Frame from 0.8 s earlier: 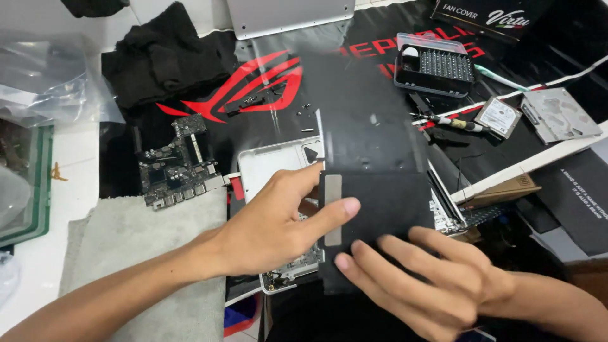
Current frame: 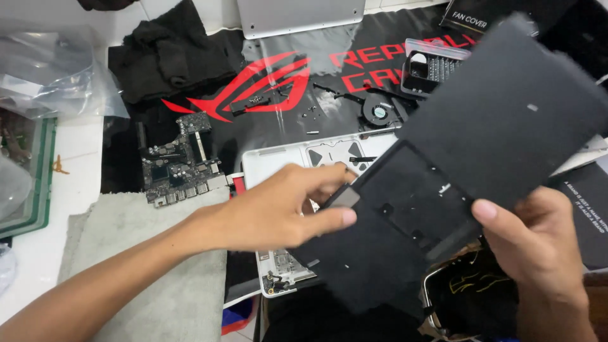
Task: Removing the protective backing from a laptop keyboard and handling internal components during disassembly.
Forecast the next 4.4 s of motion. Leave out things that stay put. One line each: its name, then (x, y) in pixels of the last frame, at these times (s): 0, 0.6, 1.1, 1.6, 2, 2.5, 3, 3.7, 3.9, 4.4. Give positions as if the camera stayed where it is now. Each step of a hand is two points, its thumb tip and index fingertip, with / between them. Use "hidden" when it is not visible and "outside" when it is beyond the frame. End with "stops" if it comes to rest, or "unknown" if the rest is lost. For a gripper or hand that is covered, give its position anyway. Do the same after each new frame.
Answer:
black keyboard backing sheet: (447, 181) (385, 194) (372, 212) (371, 216) (363, 223) (358, 223) (358, 223) (359, 215) (355, 219) (352, 217)
left hand: (351, 215)/(346, 198) (317, 184)/(329, 160) (300, 202)/(317, 186) (299, 204)/(315, 186) (292, 208)/(309, 192) (279, 221)/(295, 196) (277, 223)/(297, 197) (328, 203)/(313, 192) (328, 201)/(306, 186) (330, 202)/(308, 182)
right hand: (477, 203)/(466, 205) (465, 184)/(459, 167) (459, 201)/(455, 173) (459, 200)/(457, 183) (446, 202)/(447, 197) (440, 199)/(433, 195) (435, 206)/(435, 196) (381, 217)/(372, 191) (347, 196)/(337, 175) (331, 187)/(336, 184)

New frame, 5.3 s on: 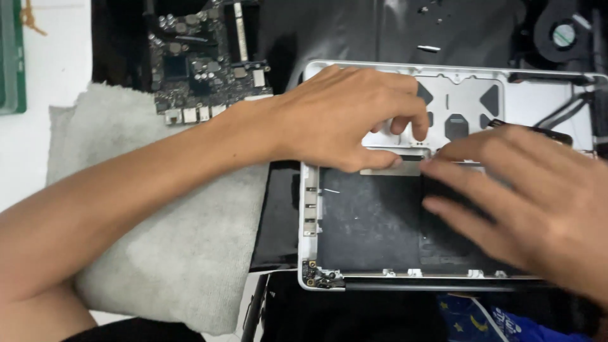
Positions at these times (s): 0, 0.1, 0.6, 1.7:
black keyboard backing sheet: (442, 228) (431, 226) (414, 225) (410, 232)
left hand: (396, 161)/(414, 142) (390, 161)/(411, 141) (394, 114)/(407, 127) (421, 141)/(383, 162)
right hand: (420, 202)/(424, 166) (395, 233)/(396, 183) (358, 255)/(321, 199) (401, 250)/(383, 231)

